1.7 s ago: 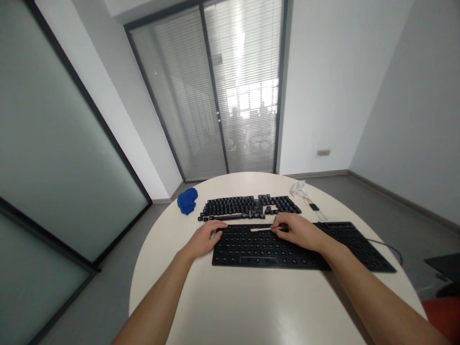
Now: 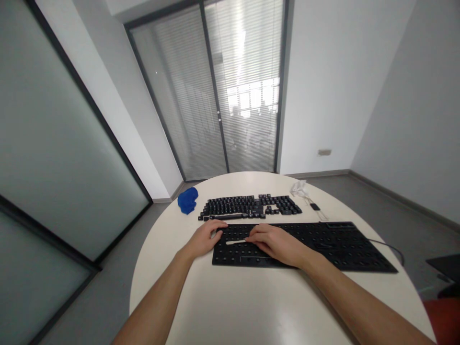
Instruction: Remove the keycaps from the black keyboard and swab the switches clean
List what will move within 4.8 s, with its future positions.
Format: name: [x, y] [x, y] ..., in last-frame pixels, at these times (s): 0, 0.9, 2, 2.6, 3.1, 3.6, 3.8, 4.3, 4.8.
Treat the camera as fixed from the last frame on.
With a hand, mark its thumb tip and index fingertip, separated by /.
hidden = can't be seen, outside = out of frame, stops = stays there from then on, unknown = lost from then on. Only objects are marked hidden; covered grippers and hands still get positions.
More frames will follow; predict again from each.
white cleaning swab: [237, 241] [241, 240] [247, 242] [252, 242] [255, 241] [257, 241] [259, 241] [261, 241] [264, 242]
right hand: [254, 242]/[244, 244] [259, 240]/[251, 242] [262, 242]/[261, 246] [262, 242]/[266, 244] [265, 241]/[267, 242] [268, 240]/[272, 242] [269, 240]/[273, 242] [270, 241]/[276, 242] [273, 242]/[281, 242]

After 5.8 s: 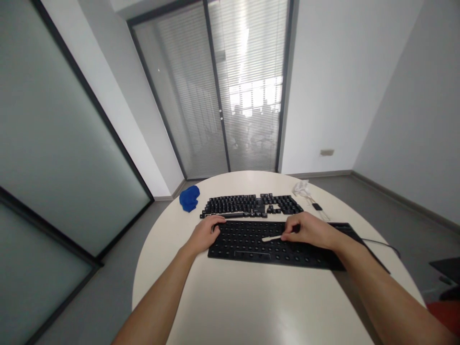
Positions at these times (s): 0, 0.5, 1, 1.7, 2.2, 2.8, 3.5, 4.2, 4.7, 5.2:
white cleaning swab: [272, 238] [274, 237] [270, 232] [228, 241] [227, 240] [228, 241] [232, 243] [232, 243] [234, 244] [238, 244]
black keyboard without keycaps: [292, 244] [289, 244] [288, 243] [283, 243] [280, 242] [279, 244] [280, 245] stops
left hand: [217, 228]/[227, 222] [214, 227]/[226, 221] [215, 227]/[226, 224] [217, 225]/[225, 223] [217, 224]/[224, 223] [220, 234]/[224, 226] [221, 234]/[225, 227] [224, 235]/[228, 226] stops
right hand: [281, 238]/[288, 239] [283, 238]/[291, 240] [280, 231]/[283, 234] [243, 244]/[236, 245] [241, 243]/[235, 245] [245, 243]/[236, 245] [250, 245]/[241, 248] [250, 244]/[244, 250] [253, 247]/[243, 248] [257, 247]/[247, 248]

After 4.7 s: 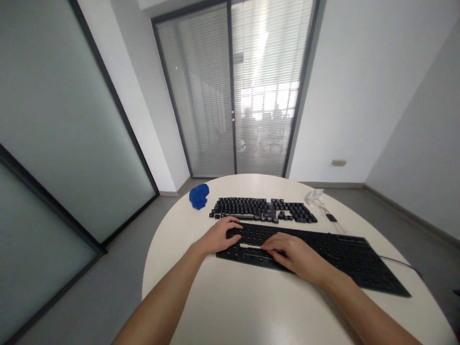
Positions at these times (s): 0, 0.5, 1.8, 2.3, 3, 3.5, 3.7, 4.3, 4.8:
white cleaning swab: [251, 246] [254, 246] [257, 248] [257, 248] [264, 248] [271, 249] [276, 249] [285, 249] [291, 252]
left hand: [239, 237]/[243, 229] [240, 239]/[244, 228] [247, 242]/[248, 229] stops
right hand: [270, 251]/[259, 251] [274, 251]/[263, 251] [277, 253]/[266, 254] [277, 253]/[267, 254] [284, 251]/[276, 254] [293, 252]/[285, 256] [298, 252]/[289, 255] [307, 252]/[300, 253] [303, 253]/[307, 255]

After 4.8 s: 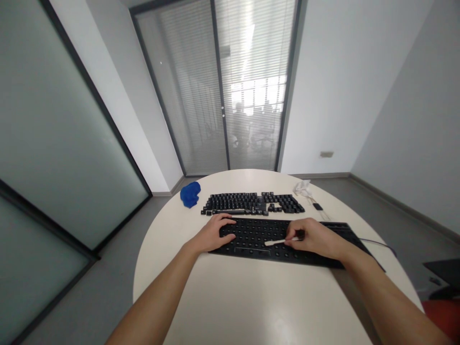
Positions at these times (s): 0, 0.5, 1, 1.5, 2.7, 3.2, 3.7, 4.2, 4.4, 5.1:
white cleaning swab: [276, 241] [279, 242] [283, 244] [287, 243] [290, 240] [289, 234] [260, 223] [229, 243] [229, 247] [235, 247]
left hand: [233, 236]/[237, 224] [233, 237]/[237, 224] [233, 236]/[237, 224] [232, 235]/[236, 224] [233, 235]/[237, 224] [233, 234]/[237, 224] [229, 226]/[235, 224] stops
right hand: [286, 242]/[290, 244] [288, 243]/[294, 245] [289, 241]/[302, 244] [292, 241]/[307, 244] [286, 231]/[303, 236] [288, 225]/[304, 233] [274, 231]/[263, 228] [247, 253]/[234, 247] [245, 256]/[234, 250] [256, 253]/[240, 250]

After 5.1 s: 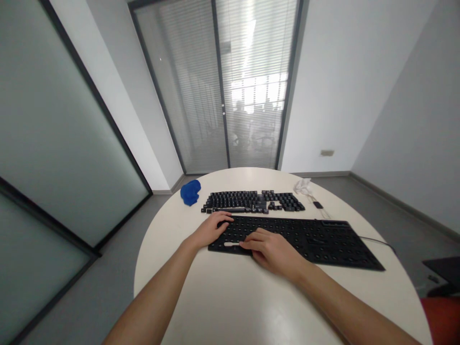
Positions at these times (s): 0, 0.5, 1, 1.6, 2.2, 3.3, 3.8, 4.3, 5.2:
white cleaning swab: [234, 243] [254, 242] [265, 243] [275, 244] [279, 245] [272, 236] [272, 220] stops
black keyboard without keycaps: [290, 241] [291, 240] [291, 239] [289, 239] [284, 239] [272, 240] stops
left hand: [228, 223]/[234, 221] [229, 223]/[236, 221] [230, 222]/[236, 220] [234, 231]/[237, 221] [228, 230]/[235, 221] stops
right hand: [254, 249]/[238, 247] [270, 242]/[261, 244] [280, 243]/[272, 245] [284, 244]/[283, 245] [286, 246]/[290, 247] [283, 236]/[282, 238] [284, 224]/[277, 224] [280, 222]/[271, 221] [282, 222]/[273, 221]

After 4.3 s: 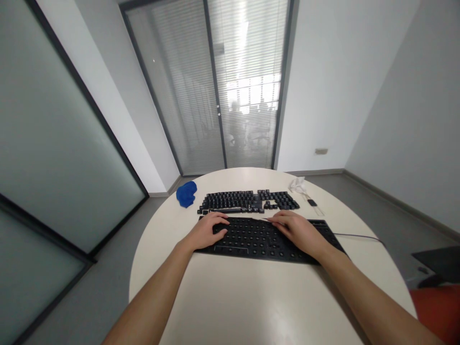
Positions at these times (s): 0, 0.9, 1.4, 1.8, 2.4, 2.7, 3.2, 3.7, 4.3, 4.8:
white cleaning swab: [263, 219] [265, 220] [274, 220] [275, 219] [279, 223] [278, 226] [280, 231] [278, 238] [277, 246] [266, 245]
right hand: [274, 223]/[265, 221] [276, 222]/[267, 222] [284, 223]/[278, 221] [287, 223]/[280, 222] [295, 226]/[289, 226] [294, 229]/[288, 228] [293, 232]/[290, 233] [291, 239]/[290, 240] [288, 245]/[289, 247] [277, 244]/[277, 246]

